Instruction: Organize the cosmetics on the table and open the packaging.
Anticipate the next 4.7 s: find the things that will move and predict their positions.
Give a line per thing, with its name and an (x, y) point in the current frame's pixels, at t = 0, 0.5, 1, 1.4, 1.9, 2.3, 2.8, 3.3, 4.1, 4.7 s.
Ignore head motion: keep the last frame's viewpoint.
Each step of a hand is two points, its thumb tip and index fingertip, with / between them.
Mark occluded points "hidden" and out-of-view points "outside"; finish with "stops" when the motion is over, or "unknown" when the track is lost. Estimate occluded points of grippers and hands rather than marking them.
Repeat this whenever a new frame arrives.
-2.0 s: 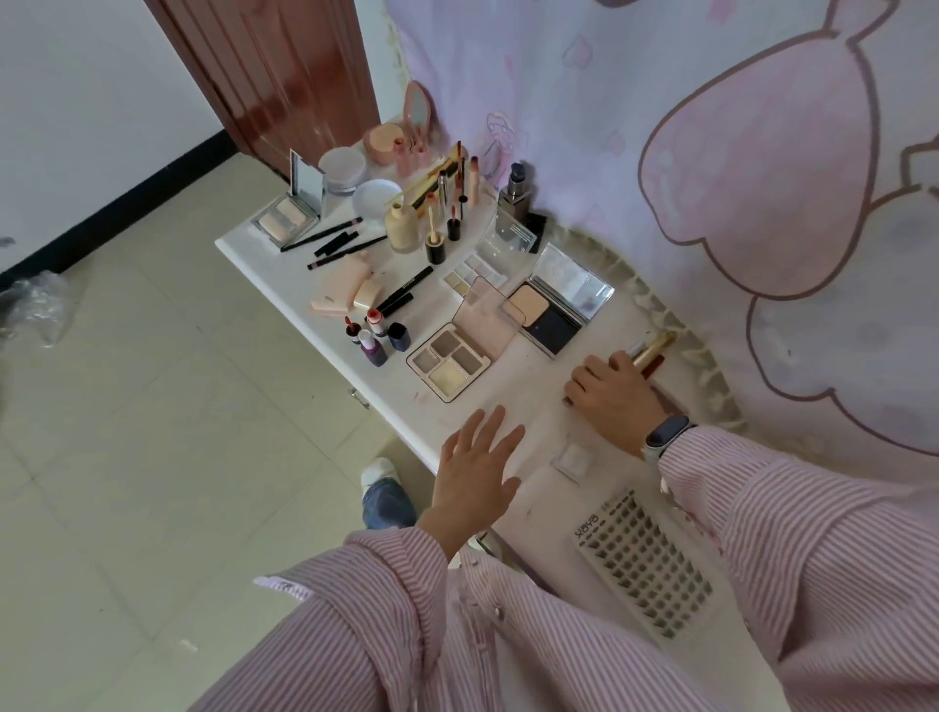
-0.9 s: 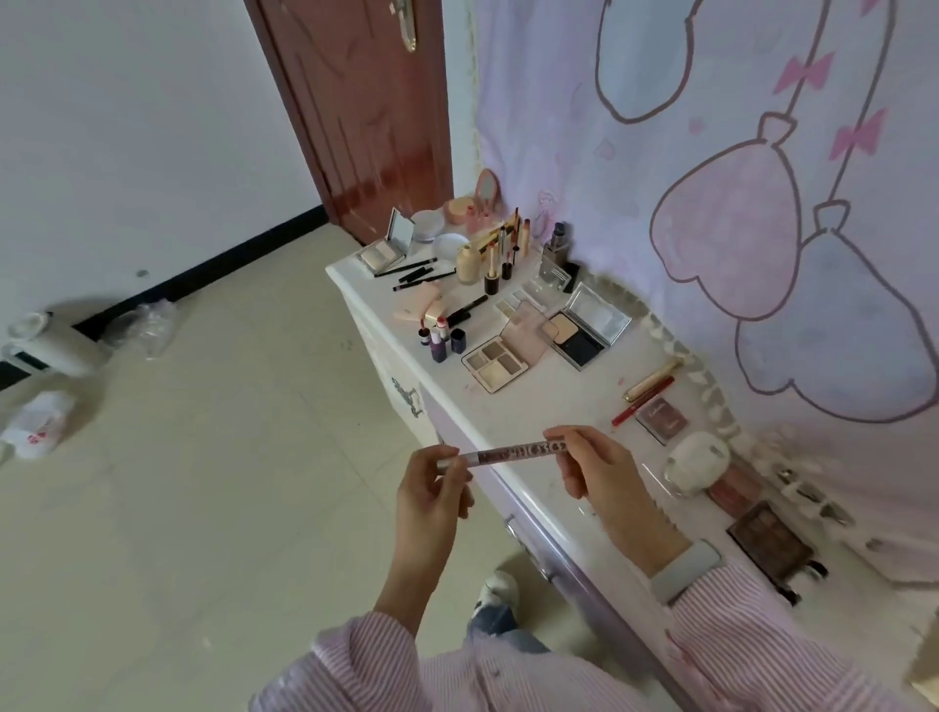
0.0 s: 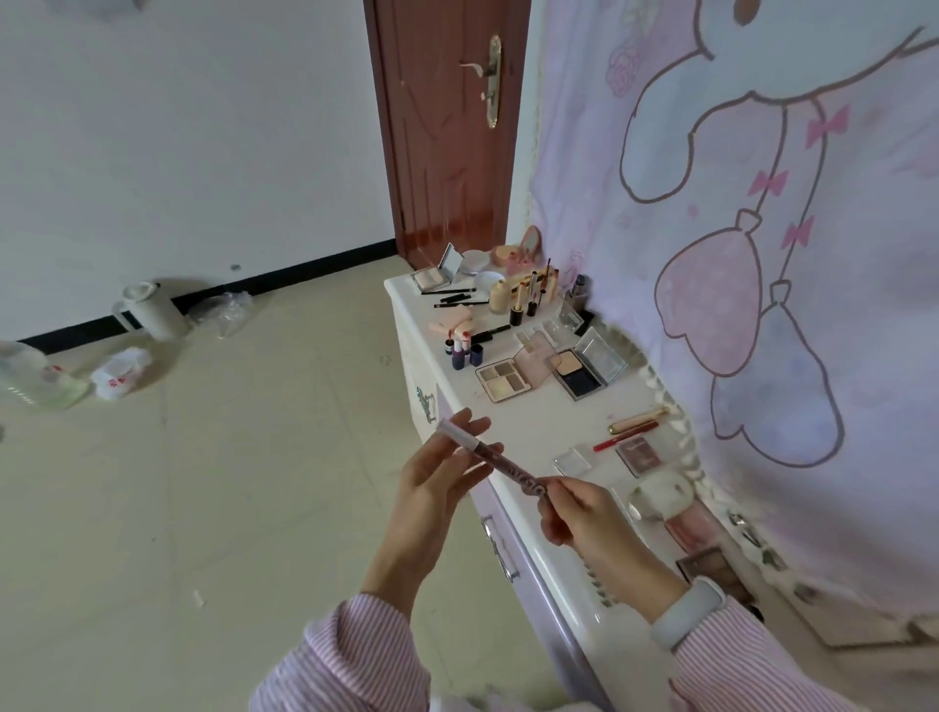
reddish lip gloss tube with grey cap: (493, 458) (591, 481) (562, 431) (524, 384) (549, 373) (633, 361) (634, 354) stops
gold mascara tube: (635, 421) (635, 421) (635, 421) (635, 421) (635, 421) (635, 421) (635, 421) (635, 421) (635, 421) (654, 412)
left hand: (465, 444)/(475, 417) (541, 464)/(538, 458) (532, 435)/(544, 432) (505, 387)/(511, 394) (509, 366)/(500, 355) (528, 442)/(504, 408) (536, 447)/(512, 430) stops
right hand: (550, 487)/(525, 501) (605, 516)/(589, 513) (571, 471)/(559, 473) (542, 429)/(539, 425) (561, 421)/(563, 412) (618, 388)/(619, 385) (625, 383)/(627, 384) (621, 385)/(623, 385) (621, 385)/(626, 385) (623, 439)/(608, 421)

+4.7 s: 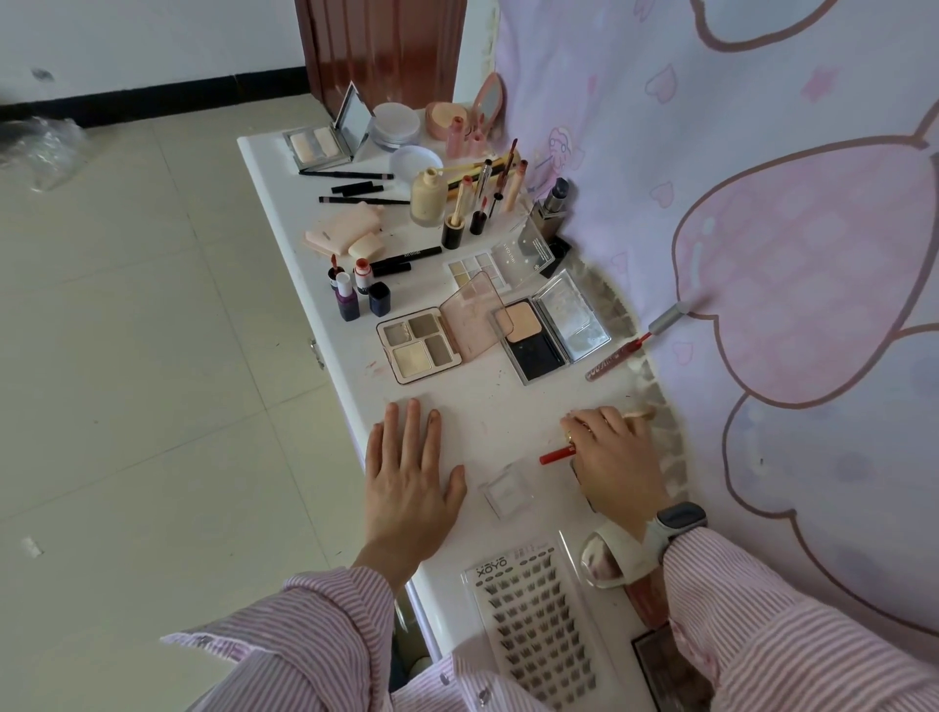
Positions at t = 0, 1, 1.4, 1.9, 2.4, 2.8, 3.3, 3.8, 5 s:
gold mascara tube: (634, 417) (525, 484) (526, 437) (517, 454) (535, 400) (465, 430) (490, 506) (496, 489) (655, 391)
left hand: (455, 466)/(425, 421) (535, 494)/(517, 479) (475, 455)/(467, 473) (463, 432)/(467, 458) (442, 411)/(465, 442) (479, 452)/(481, 462) (504, 518)/(479, 529) (480, 516)/(472, 501) (442, 439)/(417, 396)
right hand: (584, 453)/(567, 421) (520, 448)/(528, 476) (580, 426)/(562, 432) (549, 461)/(532, 435) (546, 447)/(533, 447) (527, 463)/(508, 472) (504, 492)/(500, 495) (542, 456)/(531, 452) (589, 418)/(591, 414)

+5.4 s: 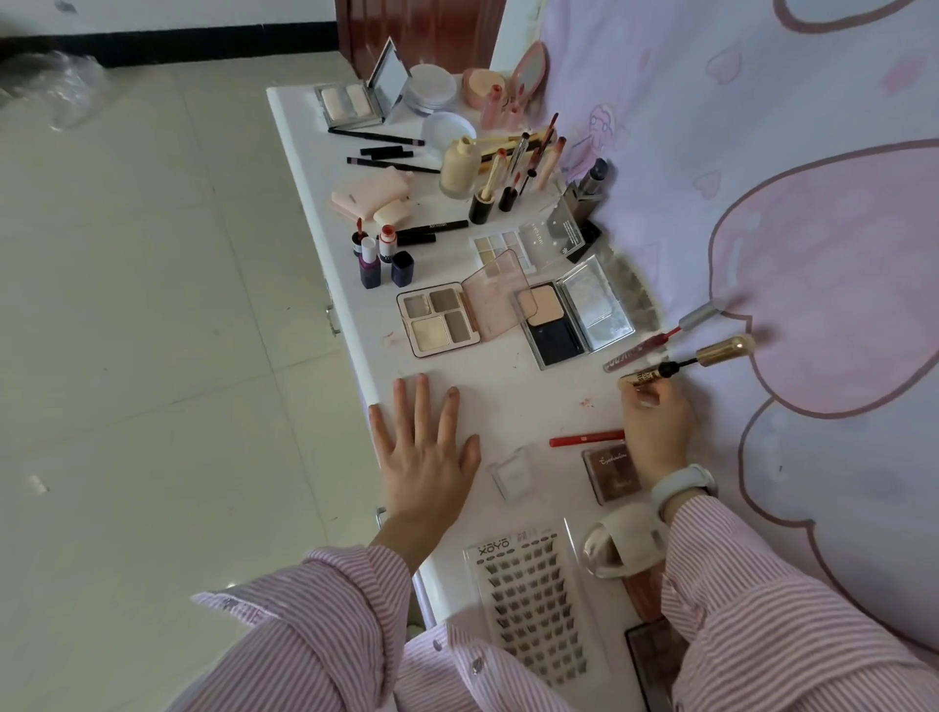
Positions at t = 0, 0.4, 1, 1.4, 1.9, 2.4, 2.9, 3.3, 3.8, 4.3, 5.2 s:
red eyeliner pen: (590, 437) (590, 437) (590, 437) (600, 436) (570, 338) hidden hidden hidden (585, 407) (484, 405) (466, 379)
red eyeliner cap: hidden hidden hidden hidden hidden hidden hidden hidden (348, 428) (428, 432) (437, 387)
left hand: (473, 434)/(446, 396) (471, 435)/(445, 396) (470, 436)/(444, 397) (475, 433)/(448, 388) (488, 349)/(492, 321) unknown
right hand: (626, 381)/(629, 383) (624, 382)/(629, 382) (636, 394)/(644, 385) (572, 452)/(564, 441) (609, 309)/(616, 305) unknown

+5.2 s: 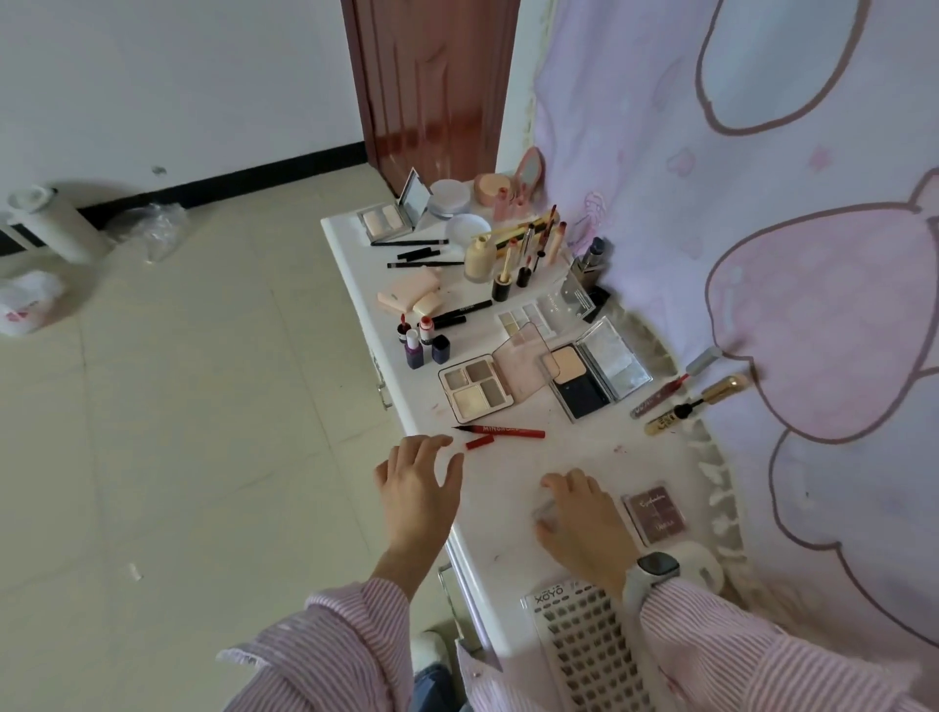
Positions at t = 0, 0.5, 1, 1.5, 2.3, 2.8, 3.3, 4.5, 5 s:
small clear square compact: (546, 514) (484, 161) hidden hidden hidden (223, 278) (443, 383) (504, 478) (504, 478)
small red-brown eyeshadow palette: (654, 515) (654, 515) (654, 515) (654, 515) (654, 515) (654, 515) (654, 515) hidden (634, 486)
left hand: (456, 460)/(449, 445) (415, 148)/(475, 201) unknown
right hand: (532, 509)/(539, 475) (448, 239)/(497, 20) unknown

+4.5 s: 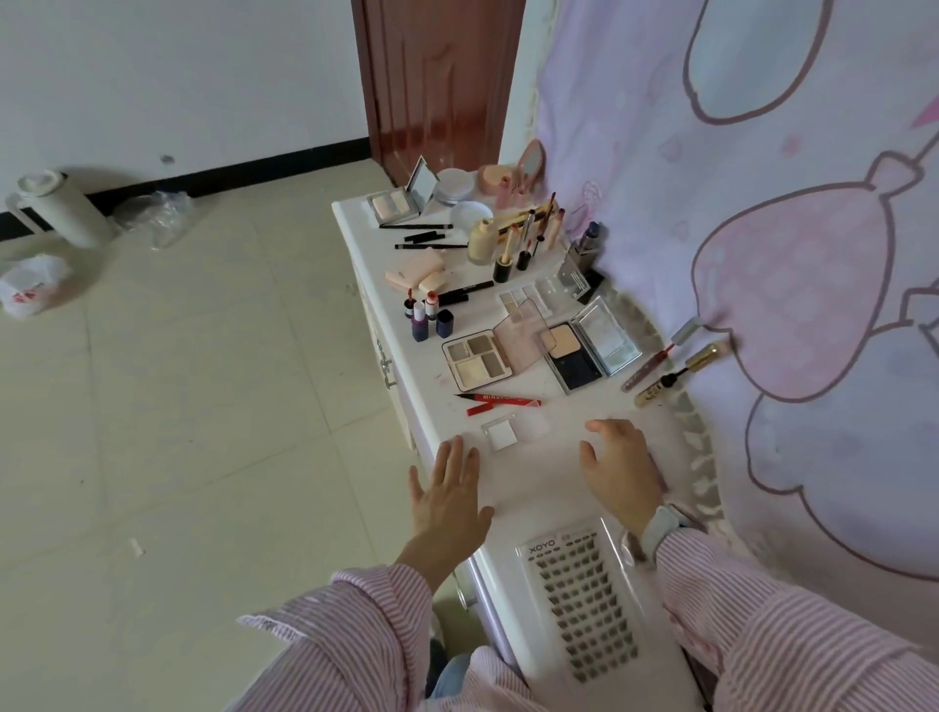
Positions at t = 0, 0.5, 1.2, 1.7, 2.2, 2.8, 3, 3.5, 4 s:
small red-brown eyeshadow palette: hidden (628, 453) (458, 400) hidden (338, 410) (421, 396) (421, 389) (407, 358) (374, 370)
left hand: (491, 500)/(470, 441) (486, 477)/(473, 452) (459, 299)/(479, 297) (397, 311)/(362, 177) (452, 388)/(344, 194) (482, 374)/(440, 227) (491, 374)/(445, 232) (475, 354)/(443, 203) (384, 251)/(442, 287)
right hand: (585, 439)/(590, 419) (607, 460)/(633, 422) (455, 363)/(427, 285) (433, 320)/(392, 270) (430, 300)/(409, 337) (459, 314)/(428, 323) (468, 312)/(432, 317) (463, 291)/(411, 285) (437, 326)/(408, 296)

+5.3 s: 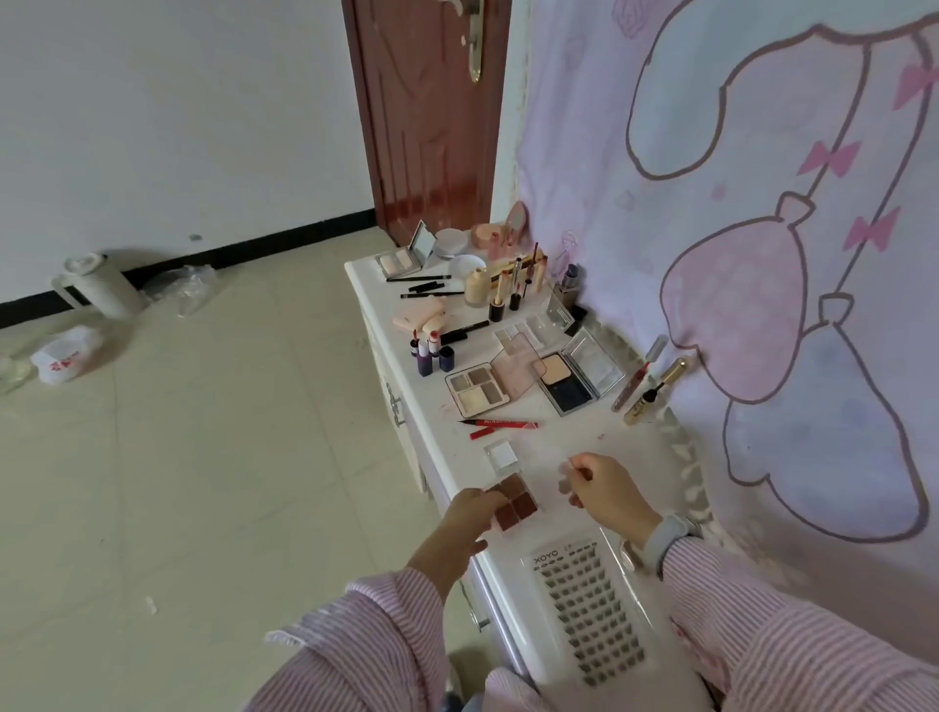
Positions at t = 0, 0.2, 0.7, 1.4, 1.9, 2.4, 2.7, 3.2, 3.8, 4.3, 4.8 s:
white oval bottle: (634, 556) (634, 556) (634, 556) (645, 541) (599, 391) (535, 304) (591, 331) (608, 467) (533, 440) (560, 491) (614, 448)
silver bottle cap: hidden hidden hidden hidden hidden hidden hidden hidden (689, 428) (648, 497) (641, 490)
left hand: (506, 501)/(505, 502) (512, 501)/(504, 493) (507, 507)/(488, 485) (496, 557)/(483, 495) (528, 390)/(553, 413) (524, 285)/(530, 241) (471, 232)/(526, 254) (508, 367)/(549, 365) (489, 374)/(510, 405) (566, 496)/(545, 475) (618, 445)/(595, 431)
right hand: (568, 464)/(560, 473) (571, 464)/(561, 474) (580, 470)/(579, 453) (657, 550)/(636, 516) (602, 395)/(597, 351) (597, 210)/(572, 336) (681, 249)/(647, 343) (659, 387)/(606, 413) (639, 461)/(632, 367) (646, 487)/(656, 468) (657, 487)/(651, 487)

